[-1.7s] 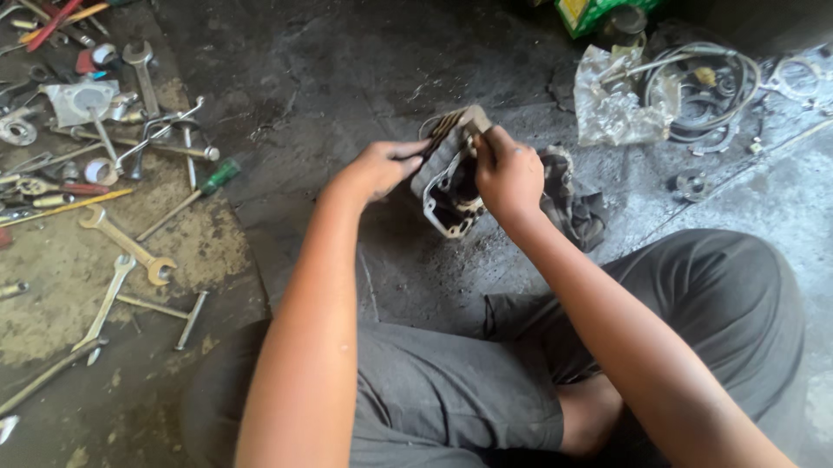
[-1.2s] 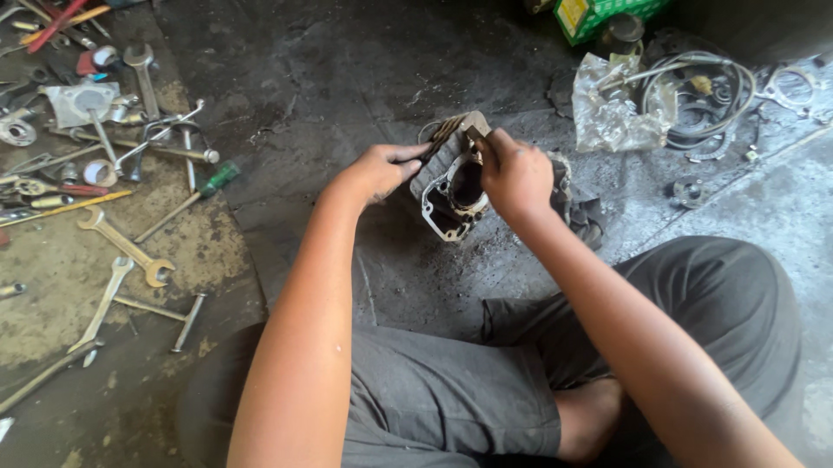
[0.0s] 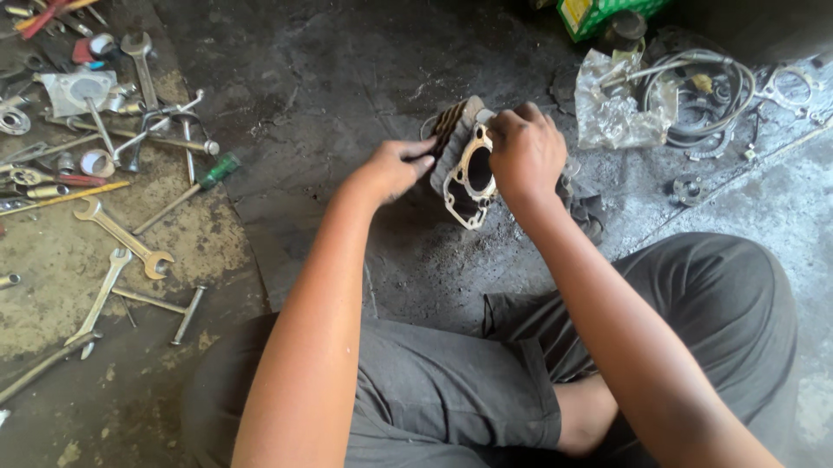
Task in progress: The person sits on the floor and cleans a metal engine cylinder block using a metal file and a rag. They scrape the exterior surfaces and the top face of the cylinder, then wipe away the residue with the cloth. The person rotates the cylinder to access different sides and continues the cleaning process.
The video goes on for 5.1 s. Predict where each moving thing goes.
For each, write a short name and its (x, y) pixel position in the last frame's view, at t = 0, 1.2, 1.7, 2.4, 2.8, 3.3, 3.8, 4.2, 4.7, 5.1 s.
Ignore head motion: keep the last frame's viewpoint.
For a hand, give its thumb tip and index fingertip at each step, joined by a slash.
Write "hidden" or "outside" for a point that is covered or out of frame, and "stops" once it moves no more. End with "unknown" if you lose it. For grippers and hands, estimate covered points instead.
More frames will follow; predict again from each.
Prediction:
finned metal engine cylinder block: (462, 162) (455, 184) (458, 189) (451, 191) (454, 195) (455, 191) (457, 190) (454, 194) (449, 193) (457, 192)
small flat metal scraper: hidden (446, 155) (468, 159) (460, 157) (456, 156) (458, 150) hidden hidden hidden (461, 157)
left hand: (432, 161)/(434, 141) (418, 141)/(407, 136) (423, 145)/(409, 145) (431, 149)/(414, 145) (432, 151)/(410, 147) (433, 154)/(412, 146) (437, 155)/(412, 144) (436, 158)/(411, 147) stops
right hand: (495, 128)/(495, 125) (454, 155)/(456, 159) (464, 153)/(467, 156) (457, 153)/(468, 160) (463, 160)/(469, 166) (464, 152)/(475, 157) (466, 163)/(466, 159) (463, 169)/(458, 163) (454, 164)/(459, 167) (467, 160)/(474, 161)

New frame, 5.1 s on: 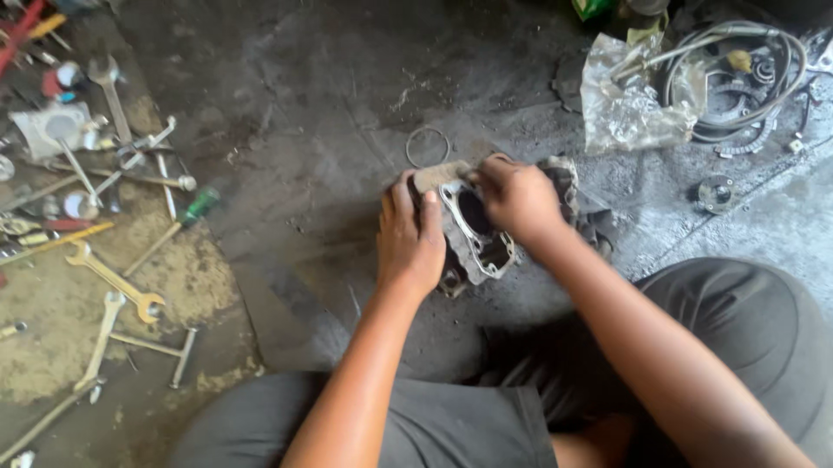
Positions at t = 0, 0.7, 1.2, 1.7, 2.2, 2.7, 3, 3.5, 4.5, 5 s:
finned metal engine cylinder block: (463, 226) (456, 227) (454, 234) (455, 232) (457, 230) (459, 226) (447, 227) (456, 230) stops
small flat metal scraper: (471, 175) (455, 167) (451, 174) (451, 171) (450, 170) (453, 170) stops
left hand: (432, 194)/(412, 171) (430, 191)/(408, 167) (428, 198)/(408, 174) (427, 197)/(407, 172) (430, 197)/(409, 173) (434, 193)/(411, 165) (409, 189)/(406, 162) (415, 195)/(409, 170) (423, 195)/(412, 171) (428, 198)/(412, 169)
right hand: (477, 178)/(487, 179) (465, 188)/(467, 178) (452, 190)/(457, 184) (452, 193)/(457, 181) (463, 193)/(466, 186) (453, 177)/(466, 180) (443, 193)/(453, 188) (471, 191)/(462, 182) (461, 164)/(466, 153) (471, 186)/(475, 179)

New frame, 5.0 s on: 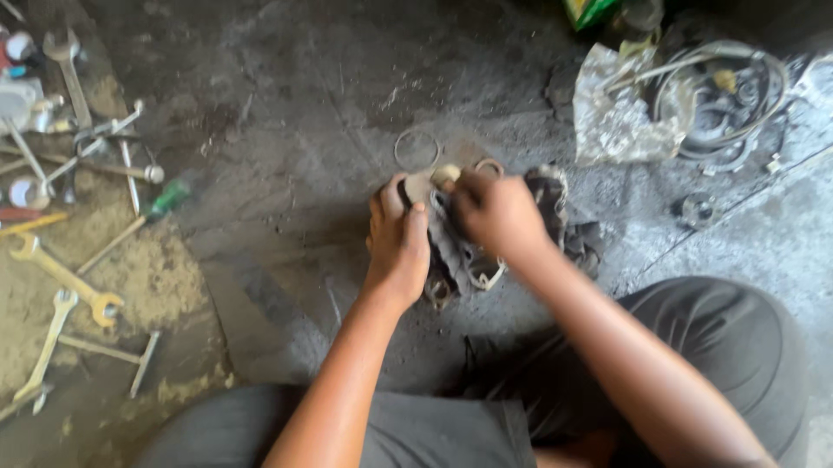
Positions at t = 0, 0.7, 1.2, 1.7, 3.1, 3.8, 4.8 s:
finned metal engine cylinder block: (448, 237) (450, 237) (449, 238) (401, 230) (401, 225) (403, 223) (414, 216)
small flat metal scraper: (446, 175) (483, 156) (507, 144) (483, 176) (484, 228) (488, 232) (491, 224)
left hand: (418, 205)/(401, 174) (417, 202)/(401, 173) (434, 197)/(416, 195) (347, 193)/(352, 184) (351, 179)/(361, 174) (353, 177)/(362, 173) (359, 169)/(366, 171)
right hand: (460, 194)/(464, 187) (459, 187)/(468, 182) (514, 145)/(520, 172) (494, 182)/(495, 181) (485, 228)/(508, 234) (493, 237)/(500, 245) (499, 228)/(508, 225)

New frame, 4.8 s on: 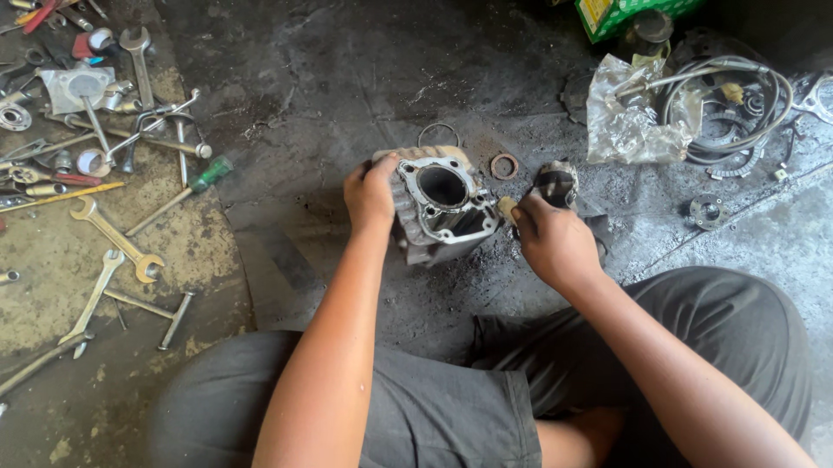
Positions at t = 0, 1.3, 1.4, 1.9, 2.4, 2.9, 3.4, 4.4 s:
finned metal engine cylinder block: (436, 202) (423, 183) (420, 183) (426, 185) (423, 179) (418, 180) stops
small flat metal scraper: (508, 209) (485, 187) (487, 192) (479, 209) (470, 198) (467, 194) (469, 190) (474, 185)
left hand: (389, 154)/(395, 158) (361, 179)/(355, 178) (357, 178)/(348, 179) (358, 178)/(352, 180) (356, 172)/(353, 173) (349, 178)/(351, 175) (345, 182)/(348, 180) (346, 185)/(347, 186)
right hand: (516, 212)/(524, 211) (482, 198)/(486, 178) (485, 200)/(487, 184) (482, 227)/(484, 214) (482, 214)/(474, 209) (479, 203)/(476, 204) (483, 194)/(472, 193) (483, 188)/(479, 184)

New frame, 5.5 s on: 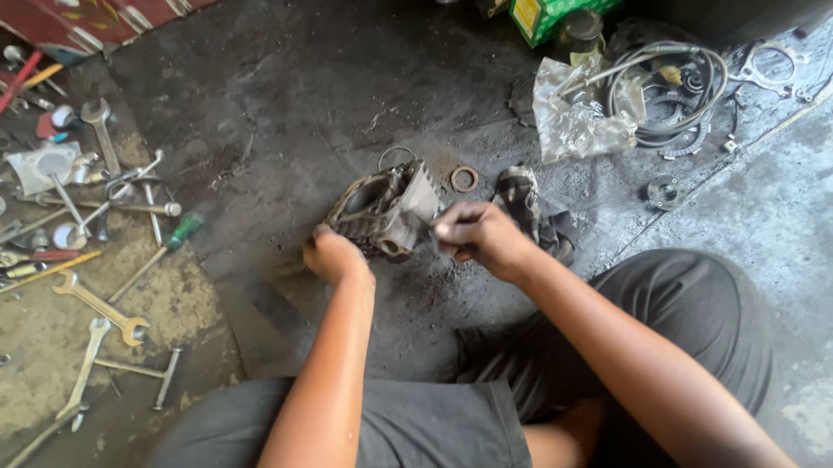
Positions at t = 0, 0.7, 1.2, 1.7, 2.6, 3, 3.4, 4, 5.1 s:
small flat metal scraper: (431, 227) (440, 202) (445, 193) (440, 208) (446, 203) (442, 210) (437, 218) stops
right hand: (442, 230)/(442, 234) (453, 210)/(454, 216) (454, 201)/(458, 206) (450, 212)/(450, 213) (453, 212)/(455, 215) (449, 214)/(452, 218) (451, 227)/(449, 231) stops

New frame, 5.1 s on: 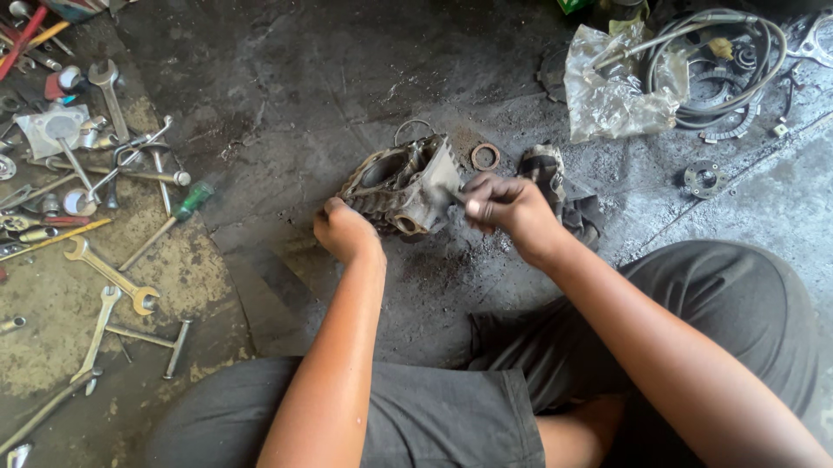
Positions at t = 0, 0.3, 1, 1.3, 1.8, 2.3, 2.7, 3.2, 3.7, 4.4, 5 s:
small flat metal scraper: (454, 195) (464, 199) (442, 193) (481, 161) (445, 210) (441, 197) (458, 220) (468, 179) (443, 216) (437, 251) (435, 249)
left hand: (330, 200)/(337, 197) (331, 199)/(336, 197) (332, 196)/(341, 199) (329, 194)/(335, 196) (329, 193)/(342, 194) (329, 184)/(340, 190) (326, 175)/(335, 180) (322, 173)/(330, 175) (330, 177)/(340, 180) stops
right hand: (469, 208)/(470, 214) (470, 203)/(476, 208) (465, 195)/(459, 196) (483, 180)/(473, 185) (460, 215)/(454, 203) (456, 199)/(449, 187) (489, 222)/(475, 216) (499, 169)/(476, 175) (472, 222)/(453, 210) (468, 254)/(443, 242) (449, 268)/(450, 253)

